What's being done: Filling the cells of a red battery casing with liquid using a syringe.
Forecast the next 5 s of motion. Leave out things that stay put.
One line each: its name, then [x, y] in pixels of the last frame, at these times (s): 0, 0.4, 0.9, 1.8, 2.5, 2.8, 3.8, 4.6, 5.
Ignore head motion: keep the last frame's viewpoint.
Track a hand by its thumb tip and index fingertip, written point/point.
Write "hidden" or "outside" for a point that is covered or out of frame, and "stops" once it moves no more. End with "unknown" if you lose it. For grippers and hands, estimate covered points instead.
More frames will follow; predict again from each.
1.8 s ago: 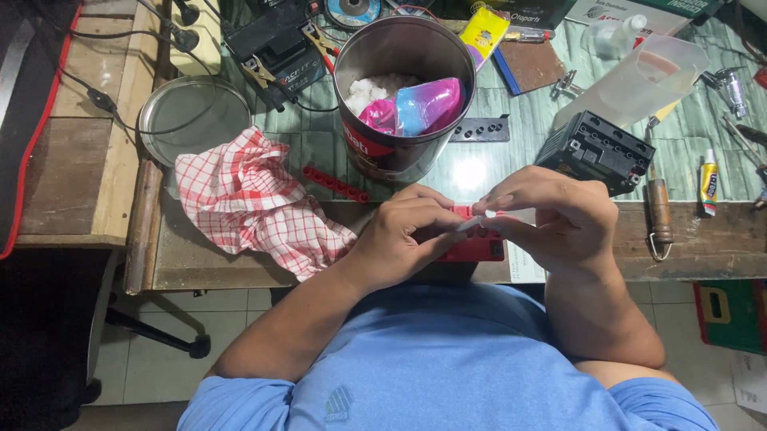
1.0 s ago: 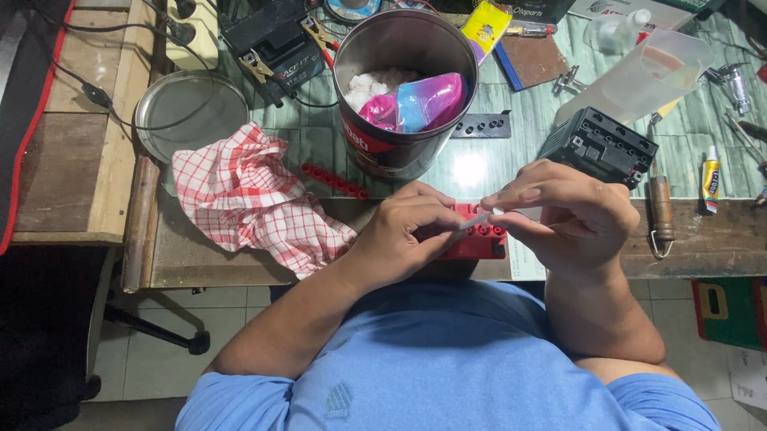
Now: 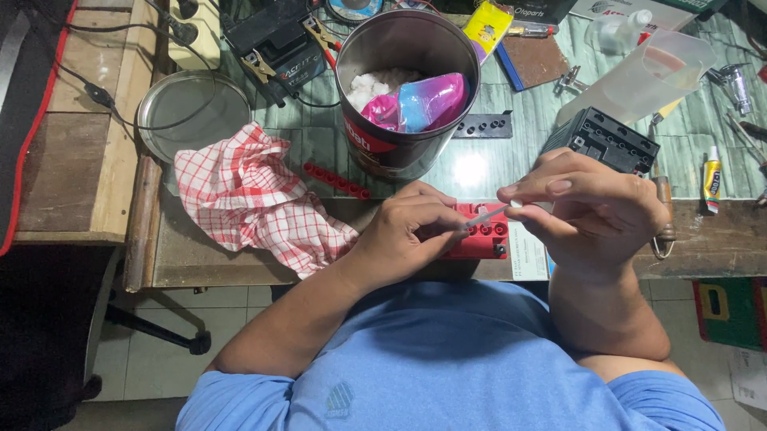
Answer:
right hand: [505, 207]/[559, 191] [515, 202]/[567, 185] [526, 197]/[590, 182] [506, 227]/[549, 169] [471, 235]/[535, 175] [478, 235]/[552, 171] [474, 255]/[460, 207] [473, 253]/[463, 196] [474, 254]/[462, 198]

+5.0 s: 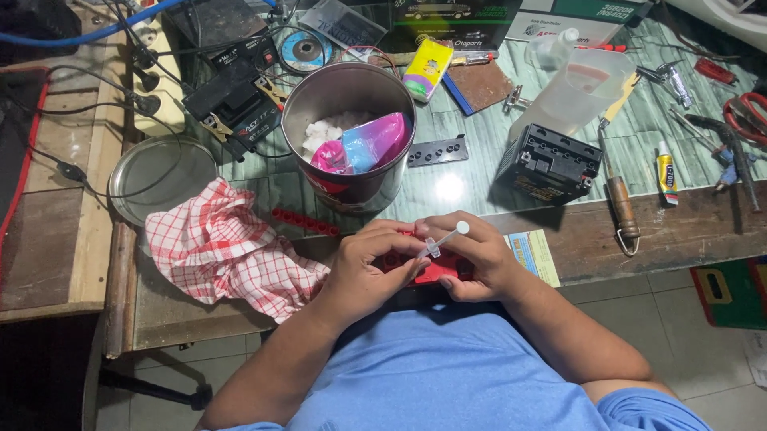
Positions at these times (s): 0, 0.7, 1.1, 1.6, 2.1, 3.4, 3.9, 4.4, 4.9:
thin clear plastic syringe: [433, 247] [433, 247] [433, 247] [433, 245] [434, 247] [432, 246] [435, 244] [491, 205] [441, 50]
left hand: [423, 260]/[430, 245] [425, 264]/[427, 250] [426, 263]/[427, 250] [426, 264]/[426, 249] [427, 264]/[428, 251] [425, 264]/[425, 253] [426, 271]/[422, 232] [429, 299]/[408, 211] [428, 294]/[407, 215]
right hand: [438, 280]/[420, 228] [427, 270]/[484, 195] [422, 263]/[457, 212] [435, 261]/[459, 214] [439, 260]/[470, 207] [434, 261]/[457, 205] [433, 259]/[463, 202] [486, 208]/[588, 139] [451, 33]/[573, 4]

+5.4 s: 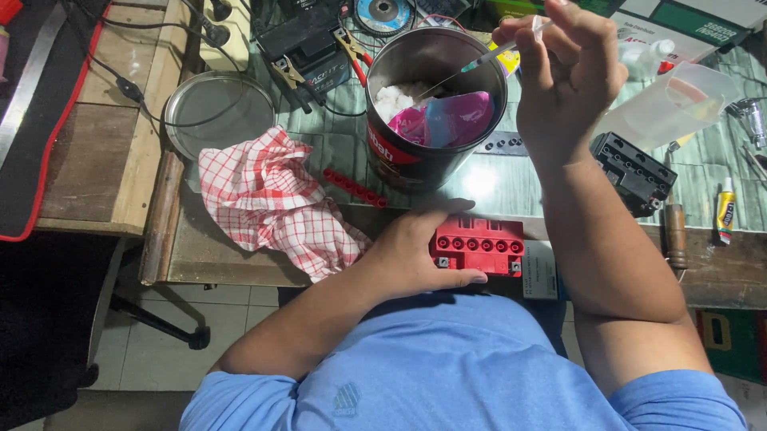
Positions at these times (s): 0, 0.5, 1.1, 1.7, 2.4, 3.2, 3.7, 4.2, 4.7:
thin clear plastic syringe: [501, 49] [640, 112] [514, 233] [510, 231] [528, 233] [490, 236] [495, 238] [504, 236] [522, 232]
left hand: [480, 285]/[466, 212] [480, 280]/[471, 203] [483, 280]/[474, 204] [484, 282]/[476, 204] [481, 278]/[475, 203] [491, 250]/[495, 229] [488, 246]/[497, 241] [492, 244]/[498, 239] [488, 249]/[491, 239]
right hand: [527, 38]/[550, 12] [671, 97]/[729, 68] [519, 231]/[534, 212] [516, 231]/[528, 213] [533, 239]/[548, 221] [509, 238]/[494, 232] [508, 249]/[503, 244] [512, 236]/[530, 223] [551, 223]/[604, 217]

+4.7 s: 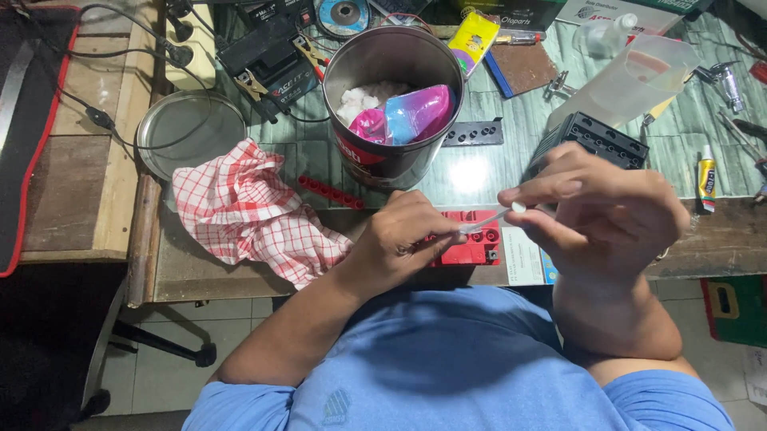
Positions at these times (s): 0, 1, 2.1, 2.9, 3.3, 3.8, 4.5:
thin clear plastic syringe: [484, 221] [460, 220] [470, 221] [473, 220] [469, 218] [466, 220] [597, 98]
left hand: [458, 242]/[459, 231] [459, 232]/[448, 232] [453, 238]/[451, 234] [452, 240]/[451, 236] [452, 235]/[449, 234] [454, 241]/[450, 228] [412, 234]/[406, 180]
right hand: [506, 210]/[555, 198] [462, 231]/[469, 201] [484, 209]/[520, 199] [488, 204]/[535, 196] [487, 207]/[499, 192] [469, 240]/[478, 171] [546, 144]/[669, 70]

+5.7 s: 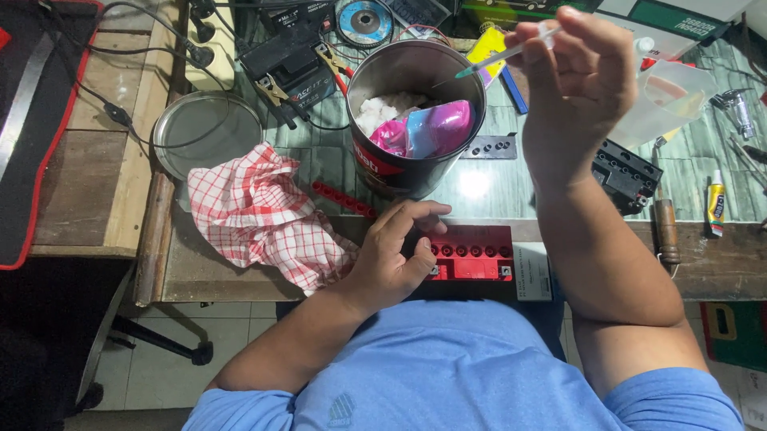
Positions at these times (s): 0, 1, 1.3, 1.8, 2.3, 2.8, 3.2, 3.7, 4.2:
thin clear plastic syringe: [506, 54] [493, 239] [489, 241] [485, 243] [480, 244] [475, 245] [489, 246] [503, 241] [494, 243]
left hand: [430, 244]/[446, 213] [427, 237]/[454, 226] [427, 238]/[453, 229] stops
right hand: [532, 39]/[564, 25] [500, 243]/[501, 230] [497, 240]/[496, 232] [494, 246]/[491, 238] [489, 253]/[484, 243] [491, 251]/[487, 243] [491, 249]/[493, 234] [504, 244]/[512, 226] [496, 247]/[506, 230]

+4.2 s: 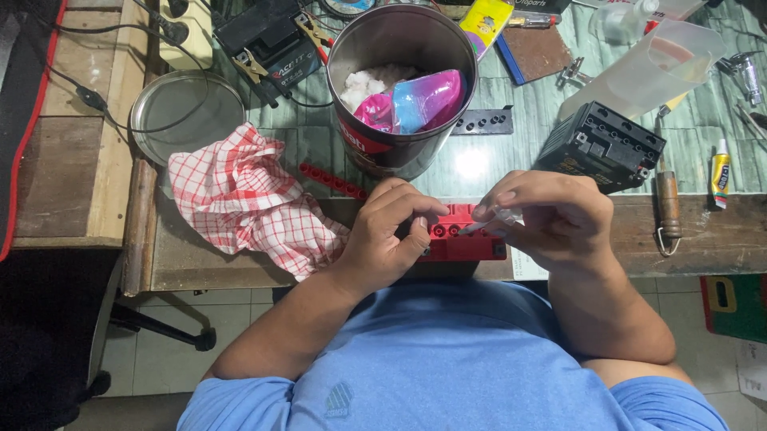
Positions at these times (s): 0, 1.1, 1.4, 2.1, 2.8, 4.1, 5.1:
thin clear plastic syringe: [488, 221] [470, 226] [471, 227] [469, 224] [468, 225] [474, 223] [478, 222]
left hand: [425, 218]/[445, 213] [460, 247]/[461, 219] [464, 236]/[465, 231] stops
right hand: [490, 225]/[499, 207] [466, 240]/[463, 222] [477, 236]/[477, 220] [477, 228]/[478, 228] [480, 231]/[485, 216] [496, 221]/[536, 204] [505, 213]/[554, 197]

